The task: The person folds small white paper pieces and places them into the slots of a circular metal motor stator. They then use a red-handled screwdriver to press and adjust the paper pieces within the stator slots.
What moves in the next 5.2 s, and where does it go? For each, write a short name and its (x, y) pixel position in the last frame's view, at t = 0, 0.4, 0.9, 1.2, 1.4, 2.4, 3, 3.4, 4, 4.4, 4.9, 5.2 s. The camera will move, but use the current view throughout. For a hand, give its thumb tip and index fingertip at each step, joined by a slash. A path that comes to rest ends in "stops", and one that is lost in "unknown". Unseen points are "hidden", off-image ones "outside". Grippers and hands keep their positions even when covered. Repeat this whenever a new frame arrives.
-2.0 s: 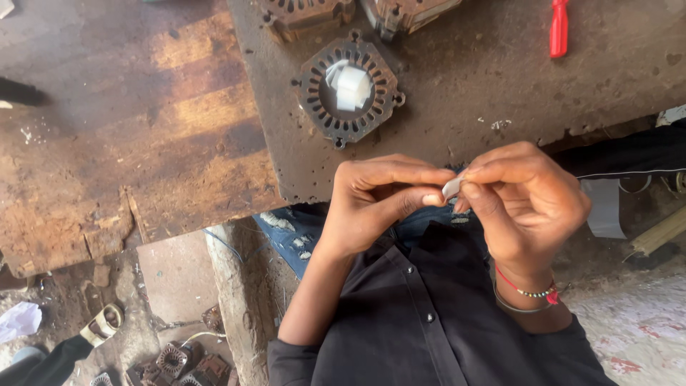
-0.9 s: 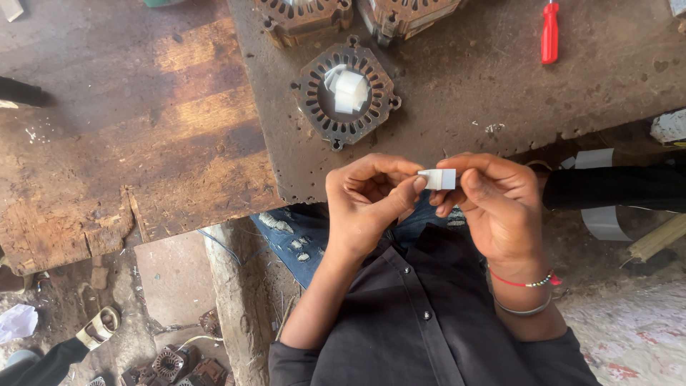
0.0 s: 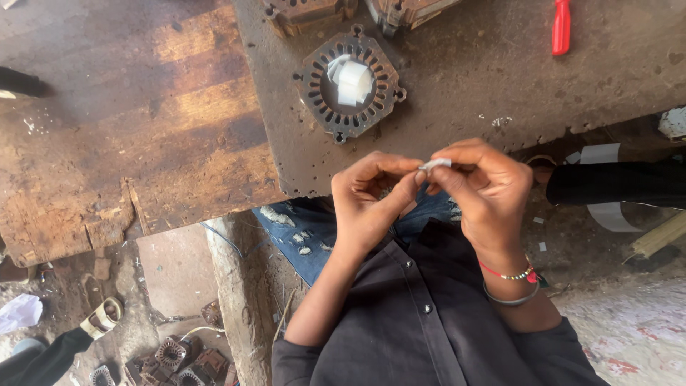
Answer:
grey metal motor stator: (348, 85) (348, 85) (351, 80) (351, 74) (350, 76) (348, 66) (344, 77) (348, 82) stops
small white paper piece: (435, 165) (492, 88) (490, 89) (486, 83) (484, 87) (477, 82) (474, 89) (478, 87) hidden hidden hidden hidden
left hand: (416, 178)/(414, 165) (339, 96)/(349, 74) (352, 79)/(341, 48) (353, 82)/(351, 61) (357, 85)/(351, 62) (361, 84)/(354, 53) (363, 88)/(356, 59) (351, 98)/(347, 76) (339, 86)/(331, 60) (341, 78)/(333, 50) (340, 86)/(333, 61) (358, 70)/(344, 52)
right hand: (440, 165)/(441, 155) (499, 88)/(502, 83) (495, 92)/(498, 86) (494, 86)/(496, 81) (490, 90)/(494, 82) (484, 78)/(490, 71) (482, 89)/(488, 82) (480, 93)/(486, 84) (443, 85)/(445, 78) (457, 93)/(458, 89) stops

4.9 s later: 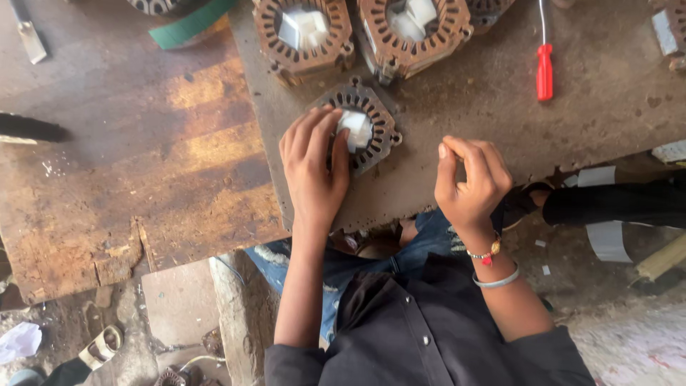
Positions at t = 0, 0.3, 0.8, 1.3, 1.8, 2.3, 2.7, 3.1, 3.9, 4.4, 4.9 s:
red-handled screwdriver: (544, 51) (544, 51) (544, 51) (544, 51) (544, 51) (545, 64) (540, 67) stops
grey metal motor stator: (349, 131) (350, 131) (350, 133) (351, 132) (352, 134) (350, 135) (350, 133) (350, 133) (351, 131) (323, 125) (323, 125)
bunch of white paper pieces: (355, 129) (355, 129) hidden hidden hidden hidden hidden (428, 89) (441, 95) (446, 93) (456, 95)
left hand: (341, 135)/(335, 114) (358, 122)/(345, 106) (380, 119)/(359, 123) (383, 116)/(366, 127) (386, 120)/(370, 133) (386, 117)/(368, 141) (482, 130)/(476, 125) (491, 96)/(490, 70) (373, 169)/(369, 145) (368, 179)/(379, 144) (419, 128)/(429, 93)
right hand: (447, 144)/(449, 141) (448, 145)/(452, 142) (448, 147)/(451, 143) (445, 147)/(447, 144) (446, 148)/(450, 143) (532, 80)/(554, 63) (535, 77)/(549, 64) (521, 80)/(544, 70) (430, 117)/(450, 75) (433, 109)/(452, 69) (461, 111)/(455, 75)

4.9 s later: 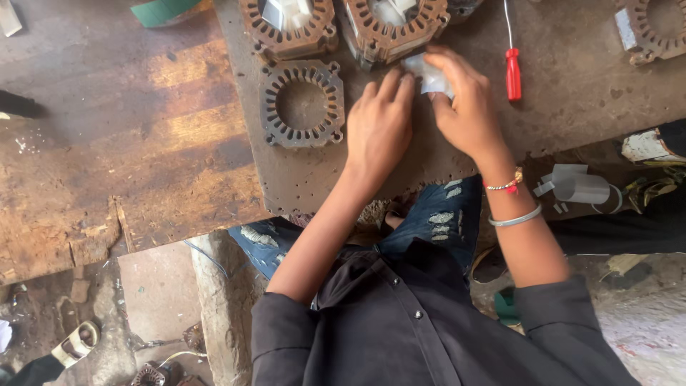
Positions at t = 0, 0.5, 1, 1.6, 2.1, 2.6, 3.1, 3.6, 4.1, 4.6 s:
red-handled screwdriver: (512, 55) (512, 55) (512, 55) (512, 55) (442, 174) (418, 166) (421, 175) (428, 186) (411, 163) (403, 171)
bunch of white paper pieces: (431, 75) (429, 64) (445, 62) stops
small white paper piece: hidden (385, 100) (386, 102) (395, 147) (385, 155) (383, 154) (382, 162) (362, 151) (357, 166) (368, 161)
left hand: (396, 109)/(406, 74) (389, 113)/(398, 80) (391, 112)/(397, 88) (382, 183)/(392, 149) (388, 207)/(393, 160) (385, 202)/(388, 160) (389, 181)/(388, 154) (362, 183)/(379, 159) (357, 182)/(368, 157) (365, 186)/(374, 162)
right hand: (436, 93)/(430, 57) (427, 77)/(434, 46) (440, 81)/(462, 41) (509, 65)/(521, 66) (443, 188)/(437, 165) (438, 180)/(408, 157) (443, 184)/(413, 170) (442, 195)/(420, 173) (425, 173)/(401, 147) (414, 179)/(391, 157)

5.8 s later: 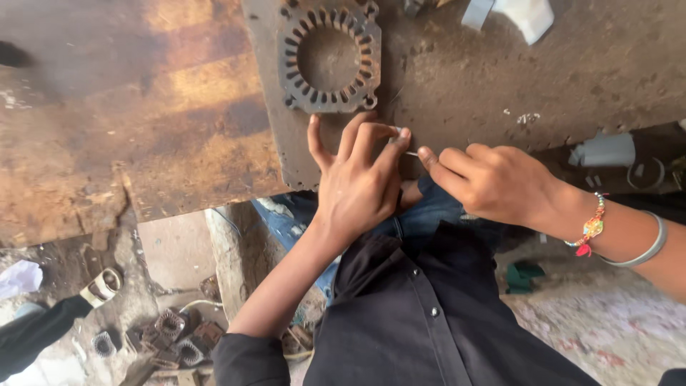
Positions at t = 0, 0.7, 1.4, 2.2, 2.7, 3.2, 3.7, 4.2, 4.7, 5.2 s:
red-handled screwdriver: (435, 160) (465, 173) (449, 156) (446, 163) (461, 152) (483, 134) (465, 116) (444, 152) (446, 145) (437, 150)
small white paper piece: (396, 132) (402, 137) (408, 142) (401, 141) (388, 162) (413, 142) (405, 136) (405, 141) stops
left hand: (399, 169)/(402, 135) (410, 158)/(413, 140) (413, 174)/(418, 146) (407, 170)/(415, 145) (396, 207)/(407, 161) (403, 153)/(411, 130) (407, 183)/(415, 145) (411, 184)/(405, 145) (412, 171)/(408, 138) (396, 179)/(405, 152)
right hand: (451, 178)/(426, 156) (478, 183)/(460, 160) (477, 169)/(438, 142) (465, 174)/(443, 158) (479, 190)/(475, 173) (490, 139)/(475, 112) (477, 130)/(450, 102) (467, 161)/(429, 141) (464, 161)/(433, 133) (464, 168)/(424, 140)

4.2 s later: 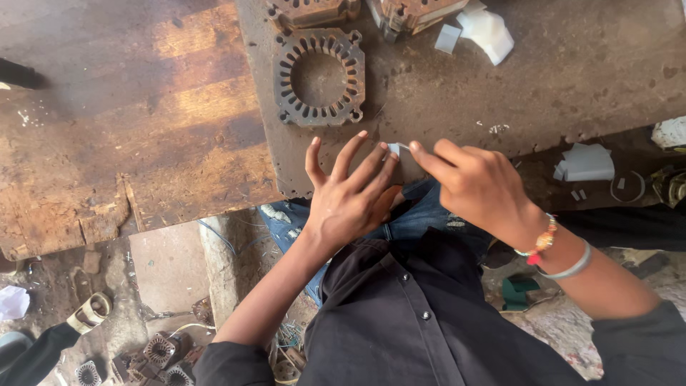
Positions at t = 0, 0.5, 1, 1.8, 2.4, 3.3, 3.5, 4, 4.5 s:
red-handled screwdriver: (427, 160) (427, 152) (420, 158) (473, 144) (483, 136) (435, 150) (431, 155) (430, 164) (438, 144)
small white paper piece: (391, 150) (390, 153) (388, 155) (310, 64) stops
small white paper piece: (448, 39) (448, 39) (448, 39) (448, 39) (445, 28) (398, 150) (392, 148) stops
left hand: (398, 189)/(391, 153) (399, 177)/(393, 146) (384, 185)/(392, 159) (341, 92)/(347, 64) (455, 93)/(448, 41) (391, 184)/(415, 153) (389, 179)/(402, 151) (398, 171)/(394, 138) (393, 158)/(393, 140)
right hand: (448, 167)/(413, 149) (444, 167)/(415, 141) (445, 174)/(408, 149) (478, 123)/(472, 103) (486, 127)/(478, 115) (444, 156)/(424, 135) (449, 164)/(420, 143) (447, 169)/(423, 154) (443, 152)/(428, 135)

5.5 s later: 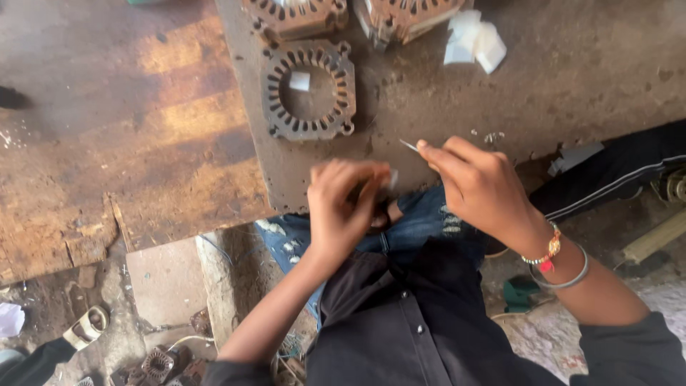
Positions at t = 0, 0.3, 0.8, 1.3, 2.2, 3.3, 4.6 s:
red-handled screwdriver: (431, 158) (431, 172) (419, 179) (418, 169) (410, 172) (553, 100) (431, 172)
small white paper piece: (390, 179) (386, 167) (382, 165) (381, 166) (379, 168) hidden hidden
small white paper piece: (459, 54) (459, 54) (459, 54) (459, 54) (459, 54) (459, 46) (391, 159)
left hand: (390, 186)/(387, 172) (398, 188)/(388, 165) (385, 202)/(386, 176) (379, 194)/(381, 177) (390, 201)/(383, 178) (449, 70)/(460, 34) (397, 208)/(396, 166)
right hand: (438, 164)/(419, 145) (439, 179)/(421, 160) (450, 191)/(410, 169) (432, 172)/(407, 155) (435, 181)/(402, 162) (568, 93)/(556, 86) (452, 177)/(416, 165)

